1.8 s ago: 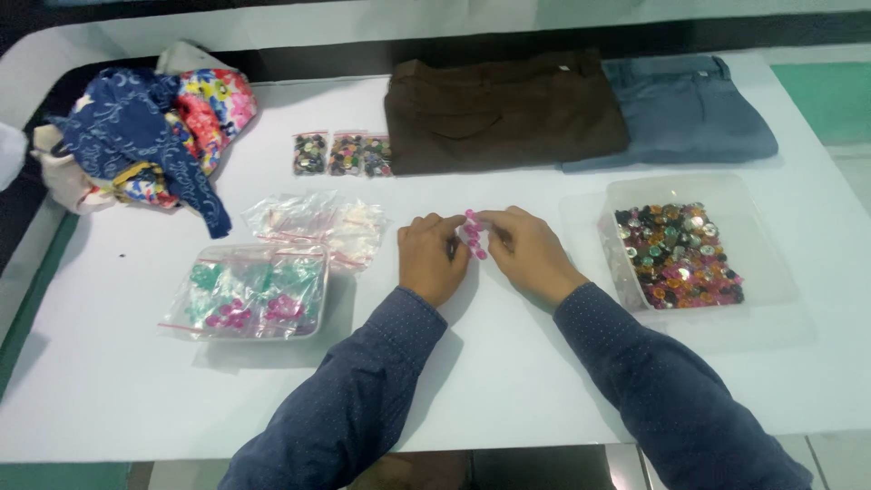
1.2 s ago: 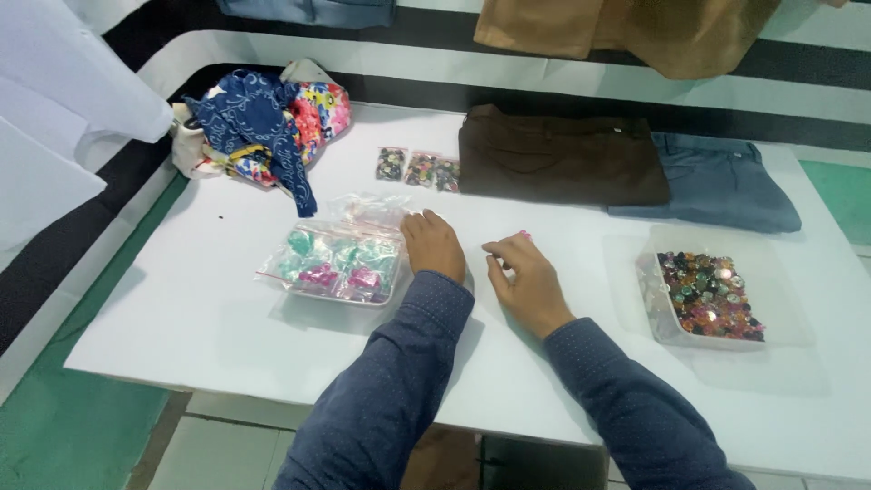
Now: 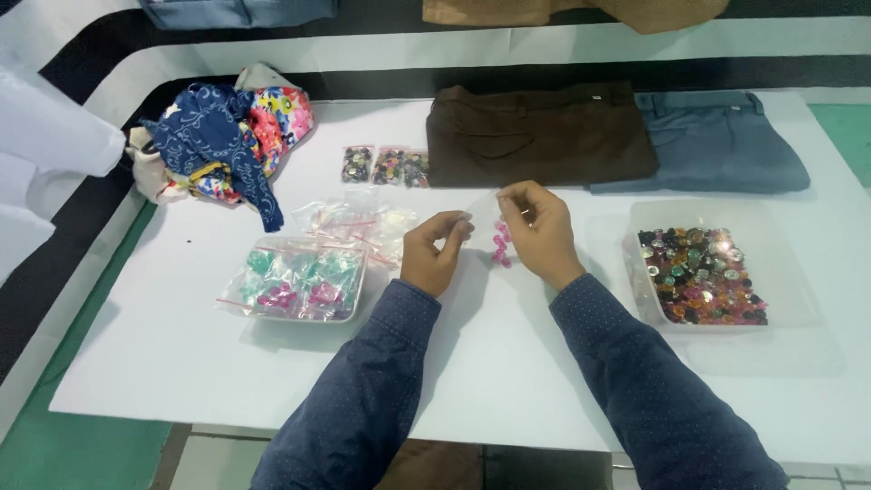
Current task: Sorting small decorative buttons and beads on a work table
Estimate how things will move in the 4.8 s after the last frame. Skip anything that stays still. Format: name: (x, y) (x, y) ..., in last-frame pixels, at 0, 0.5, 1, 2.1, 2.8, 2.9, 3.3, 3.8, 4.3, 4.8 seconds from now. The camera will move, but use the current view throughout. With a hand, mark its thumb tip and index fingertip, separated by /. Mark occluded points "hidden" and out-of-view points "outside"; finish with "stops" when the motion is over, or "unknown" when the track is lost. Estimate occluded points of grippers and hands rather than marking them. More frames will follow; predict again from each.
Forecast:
small clear zip bag: (482, 214) (513, 184) (520, 186) (509, 217) (508, 223) (506, 224) (502, 226) (501, 222) (497, 218) (475, 216)
left hand: (463, 223)/(468, 216) (495, 191)/(492, 196) (506, 206)/(506, 200) (521, 241)/(521, 182) (514, 243)/(515, 187) (518, 237)/(517, 191) (517, 235)/(513, 197) (516, 234)/(510, 196) (506, 227)/(499, 194) (494, 218)/(484, 190)
right hand: (503, 202)/(498, 199) (501, 216)/(510, 196) (522, 207)/(522, 192) (522, 212)/(524, 192) (518, 220)/(510, 212) (519, 217)/(511, 211) (518, 215)/(512, 213) (518, 212)/(514, 209) (525, 212)/(520, 206) (531, 221)/(517, 205)

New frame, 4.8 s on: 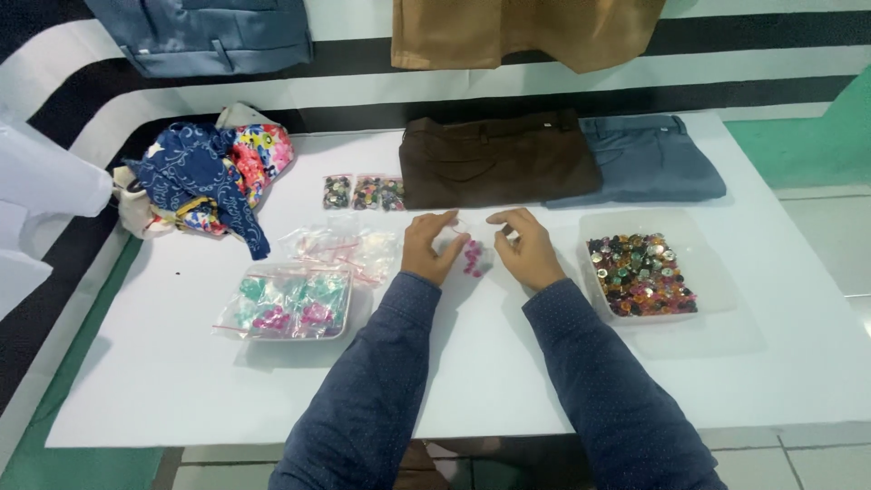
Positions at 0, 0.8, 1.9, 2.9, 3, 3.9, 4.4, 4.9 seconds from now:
right hand: (500, 236)/(487, 223) (475, 242)/(470, 235) (474, 249)/(467, 237) (476, 241)/(471, 233) (481, 245)/(470, 234) (486, 257)/(477, 250) (477, 223)/(474, 213) (486, 244)/(474, 235)

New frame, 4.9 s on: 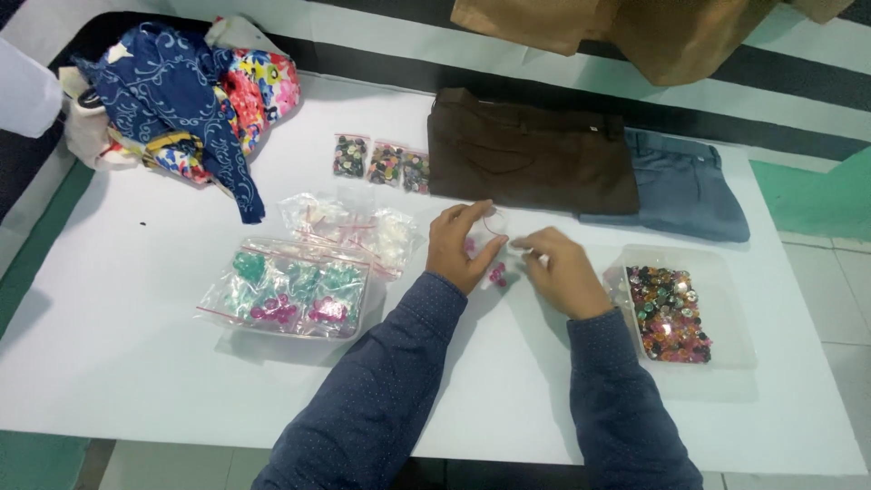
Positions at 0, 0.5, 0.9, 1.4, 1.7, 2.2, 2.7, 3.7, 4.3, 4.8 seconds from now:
small clear zip bag: (485, 233) (487, 233) (487, 235) (486, 233) (489, 234) (490, 238) (494, 240) (504, 246) (497, 267) (498, 262)
bunch of pink buttons: (498, 274) (492, 275) (473, 247) (473, 245) (476, 245) (477, 250) (482, 250) hidden (498, 281) (505, 271)
left hand: (503, 239)/(490, 203) (503, 242)/(490, 206) (507, 241)/(493, 205) (506, 239)/(492, 204) (509, 241)/(494, 205) (510, 243)/(495, 207) (514, 245)/(502, 209) (510, 244)/(515, 227) (480, 247)/(478, 245) (480, 253)/(475, 244)
right hand: (525, 257)/(514, 244) (503, 279)/(498, 275) (529, 251)/(520, 241) (523, 261)/(514, 248) (496, 295)/(495, 291) (510, 285)/(502, 272) (537, 251)/(536, 243) (521, 238)/(517, 238) (510, 274)/(507, 269) (496, 277)/(508, 260)

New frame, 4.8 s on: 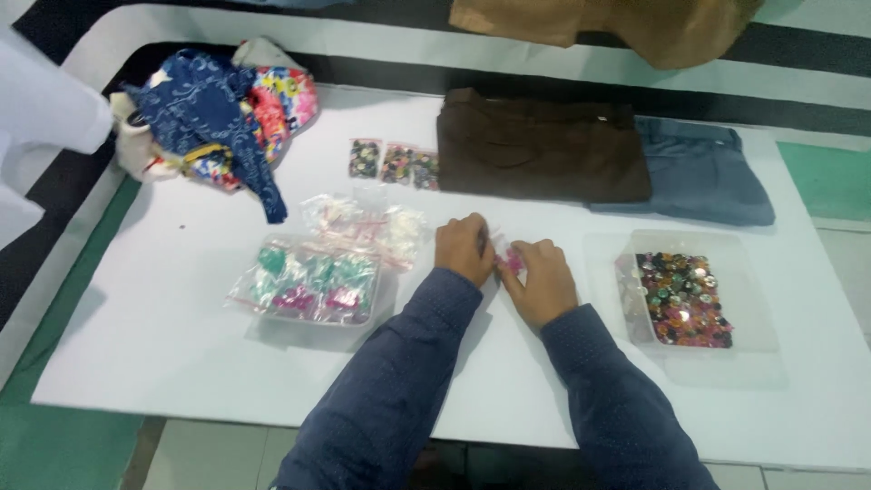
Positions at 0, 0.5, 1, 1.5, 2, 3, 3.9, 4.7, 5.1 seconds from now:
small clear zip bag: (505, 253) (505, 271) (391, 277) (260, 258) (270, 267) (263, 270) stops
bunch of pink buttons: (512, 261) (504, 293) (395, 305) (250, 277) (255, 287) stops
left hand: (487, 246)/(482, 237) (490, 262)/(499, 240) (381, 300)/(365, 276) (232, 264)/(225, 263) (257, 275)/(247, 267) (515, 313)/(517, 268) (654, 306)/(662, 306) (664, 333)/(667, 327) (651, 300)/(656, 288)
right hand: (502, 267)/(514, 250) (497, 281)/(505, 255) (389, 279)/(393, 270) (254, 259)/(261, 233) (276, 265)/(283, 231) (530, 290)/(523, 265) (708, 324)/(686, 315) (723, 298)/(687, 269) (687, 319)/(666, 310)

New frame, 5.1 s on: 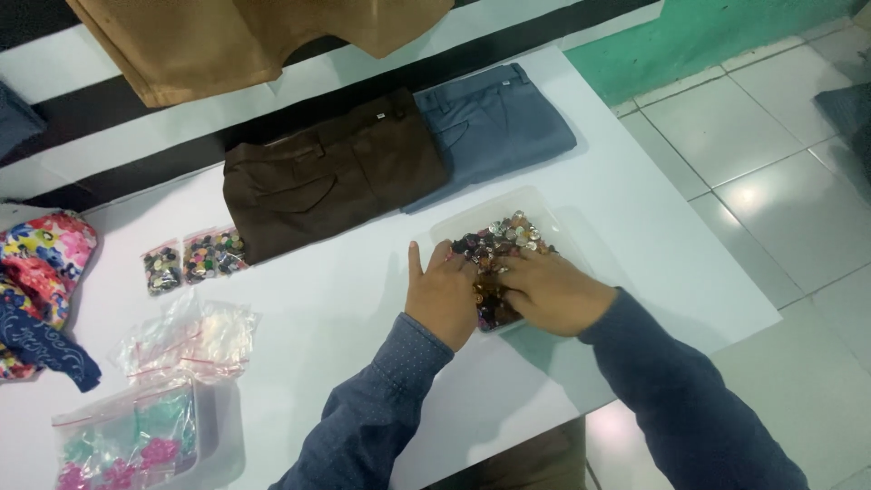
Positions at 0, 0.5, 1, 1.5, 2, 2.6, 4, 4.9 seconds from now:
left hand: (464, 292)/(472, 273) (497, 311)/(495, 291) (491, 304)/(486, 281) (494, 303)/(490, 275) (487, 304)/(479, 287) (484, 303)/(477, 290) (471, 253)/(472, 239) (456, 252)/(460, 240)
right hand: (507, 292)/(498, 285) (531, 267)/(521, 253) (540, 252)/(528, 242) (522, 249)/(502, 237) (504, 266)/(499, 252) (515, 268)/(512, 262) (511, 260)/(506, 251) (510, 250)/(506, 246)

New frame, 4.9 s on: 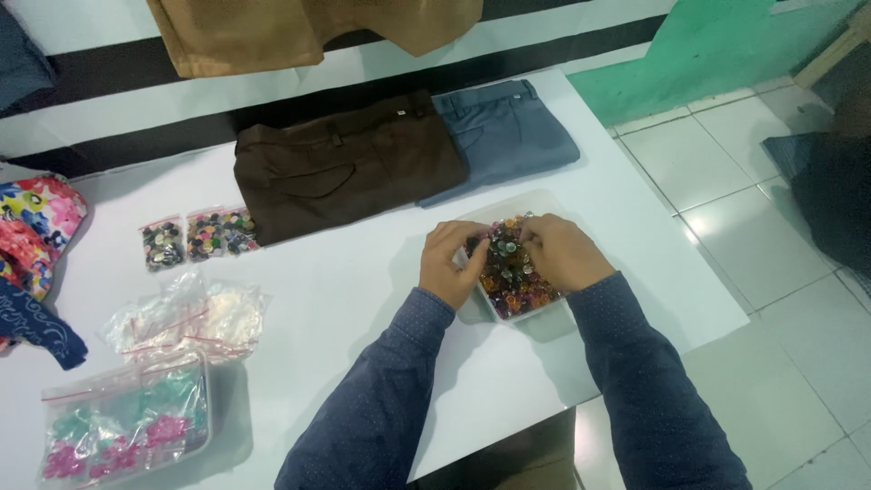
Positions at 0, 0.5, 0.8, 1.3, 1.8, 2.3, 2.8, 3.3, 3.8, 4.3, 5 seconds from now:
single pink button: (487, 233) (491, 233) (491, 236) (386, 266) (329, 273) (335, 278) (331, 280) (332, 276) stops
single pink button: hidden (509, 233) (499, 235) (398, 259) (340, 269) (341, 276) (341, 276) (345, 275) stops
left hand: (486, 240)/(491, 229) (493, 242)/(494, 229) (492, 243)/(493, 234) (388, 274)/(386, 263) (322, 286)/(323, 277) (325, 288)/(329, 281) (325, 291)/(325, 277) (329, 295)/(321, 280) (336, 315)/(321, 297) (415, 372)/(409, 347) (517, 263)/(521, 261)
right hand: (529, 243)/(524, 240) (517, 238)/(506, 236) (501, 240)/(494, 236) (396, 270)/(388, 256) (338, 281)/(330, 271) (336, 283)/(333, 276) (338, 285)/(335, 277) (344, 290)/(341, 274) (372, 304)/(369, 284) (425, 405)/(421, 363) (614, 311)/(608, 278)

